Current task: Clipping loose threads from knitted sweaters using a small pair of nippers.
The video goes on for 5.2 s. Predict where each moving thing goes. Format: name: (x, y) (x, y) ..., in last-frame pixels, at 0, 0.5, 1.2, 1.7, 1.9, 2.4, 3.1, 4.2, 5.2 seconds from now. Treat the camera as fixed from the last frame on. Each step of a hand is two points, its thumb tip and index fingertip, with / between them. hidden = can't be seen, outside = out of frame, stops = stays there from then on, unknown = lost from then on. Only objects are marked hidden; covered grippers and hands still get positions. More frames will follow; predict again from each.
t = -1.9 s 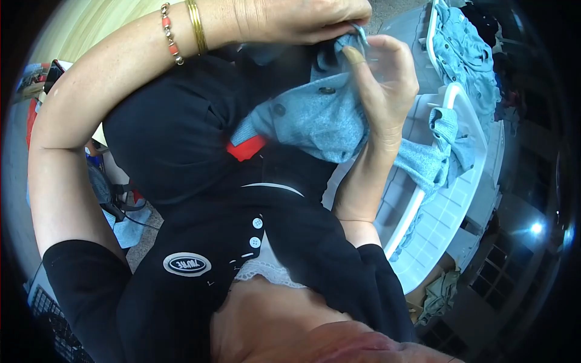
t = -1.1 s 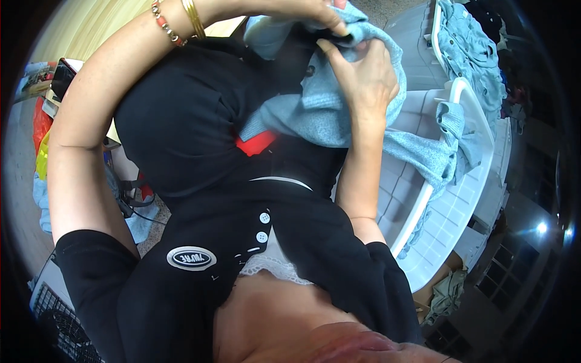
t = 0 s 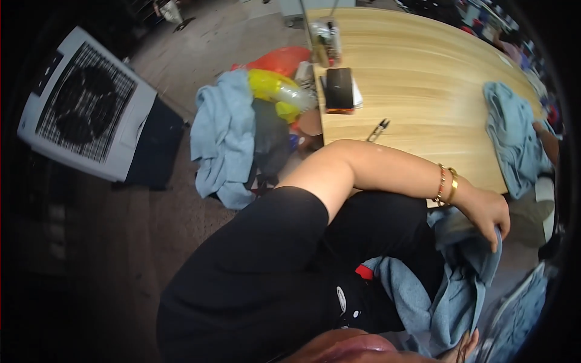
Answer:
light blue knitted cardigan with dark buttons: (440, 295) (430, 286) (429, 287) (426, 290) (426, 290) (427, 289) (425, 288) (422, 287) (429, 289)
left hand: (491, 253)/(495, 242) (480, 282)/(486, 270) (464, 281)/(481, 259) (463, 276)/(479, 259) (461, 277)/(479, 258) (473, 268)/(482, 259) (465, 267)/(476, 257) (462, 269)/(471, 263) (473, 249)/(482, 252)
right hand: (466, 327)/(483, 319) (467, 295)/(474, 280) (475, 277)/(483, 266) (474, 278)/(481, 266) (475, 277)/(483, 267) (479, 276)/(487, 267) (472, 268)/(493, 257) (462, 270)/(469, 271) (457, 292)/(462, 288)

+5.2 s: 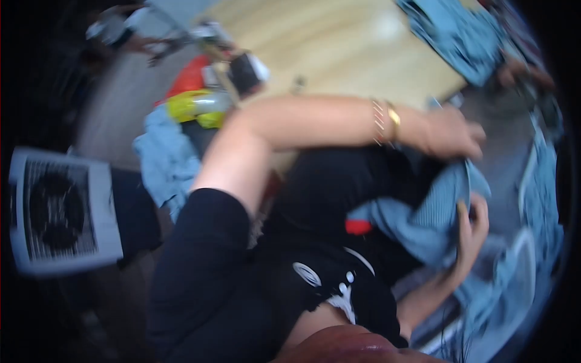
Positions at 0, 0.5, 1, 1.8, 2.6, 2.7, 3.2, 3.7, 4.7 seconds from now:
light blue knitted cardigan with dark buttons: (431, 218) (441, 198) (419, 210) (426, 210) (434, 212) (434, 212) (432, 215) (420, 216) (412, 216)
left hand: (458, 158)/(469, 157) (432, 132)/(429, 129) (466, 175)/(465, 166) (468, 176)/(471, 160) (454, 174)/(459, 165) (455, 174)/(459, 166) (461, 160)/(468, 158) (438, 152)/(456, 143) (404, 159)/(414, 158)
right hand: (464, 207)/(467, 202) (513, 221)/(524, 219) (462, 193)/(461, 171) (473, 174)/(476, 163) (459, 183)/(468, 175) (462, 183)/(471, 177) (464, 177)/(472, 175) (376, 314)/(364, 310) (412, 305)/(422, 296)

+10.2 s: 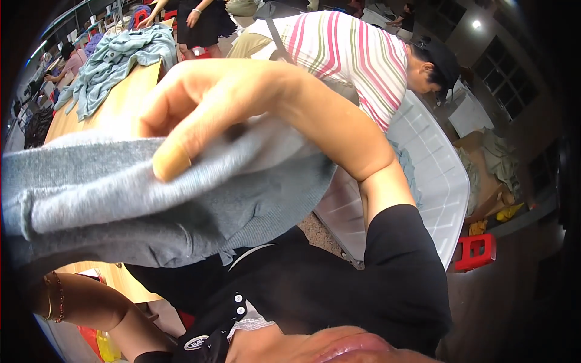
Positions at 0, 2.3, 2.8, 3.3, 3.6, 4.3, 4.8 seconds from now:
light blue knitted cardigan with pockets: (182, 200) (193, 158) (197, 181) (199, 185) (222, 174) (212, 194) (208, 188)
right hand: (171, 187)/(152, 178) (292, 82)/(299, 81) (291, 134)/(284, 131) (305, 149)/(299, 145) (350, 63)/(338, 59) (219, 151)/(202, 150) (221, 146)/(209, 142)

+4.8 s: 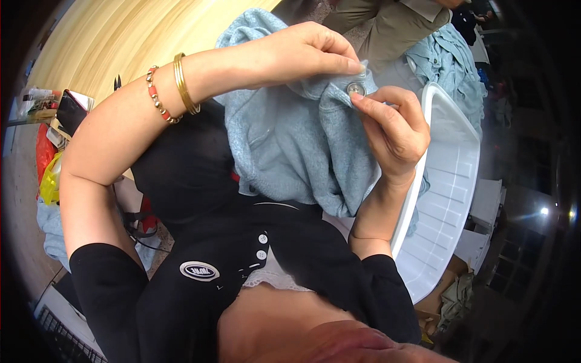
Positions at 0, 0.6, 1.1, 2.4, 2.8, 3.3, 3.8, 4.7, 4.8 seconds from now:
light blue knitted cardigan with pockets: (304, 136) (305, 137) (301, 139) (300, 145) (298, 141) (303, 143) (300, 130) (299, 109) (301, 109)
left hand: (359, 74)/(356, 77) (347, 99)/(356, 66) (347, 95)/(356, 71) (353, 107)/(359, 88) (354, 91)/(360, 74) (354, 87)/(368, 80) (274, 76)/(275, 63) (322, 22)/(314, 20) (331, 17)/(326, 16)
right hand: (359, 107)/(362, 97) (359, 101)/(364, 76) (356, 100)/(367, 78) (358, 110)/(371, 94) (360, 101)/(374, 89) (366, 106)/(379, 98) (376, 134)/(378, 123) (368, 139)/(373, 121) (367, 138)/(371, 120)

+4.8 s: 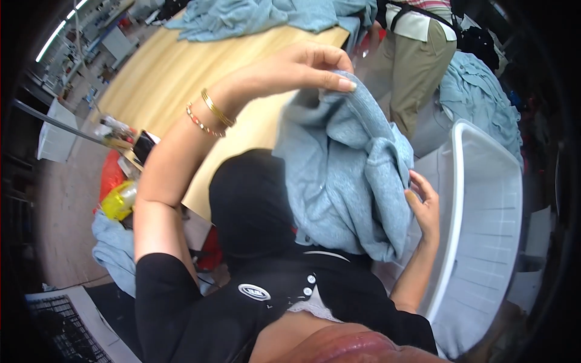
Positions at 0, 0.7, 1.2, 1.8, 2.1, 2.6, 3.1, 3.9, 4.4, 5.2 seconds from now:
light blue knitted cardigan with pockets: (345, 168) (357, 184) (358, 181) (359, 202) (353, 200) (356, 196) (345, 202) (344, 207) (353, 191) (337, 189)
left hand: (351, 92)/(349, 90) (288, 83)/(288, 91) (349, 59)/(363, 59) (398, 149)/(399, 150) (393, 166)/(392, 146) (385, 158)/(383, 135) (386, 165)/(389, 143) (381, 145)/(388, 139) (316, 141)/(314, 131) (395, 122)/(389, 128)
right hand: (406, 190)/(409, 173) (402, 180)/(403, 166) (399, 183)/(399, 173) (401, 186)/(403, 175) (401, 166)/(403, 160) (395, 162)/(405, 135) (394, 169)/(404, 149) (401, 171)/(407, 151) (424, 195)/(425, 183) (403, 207)/(397, 181)

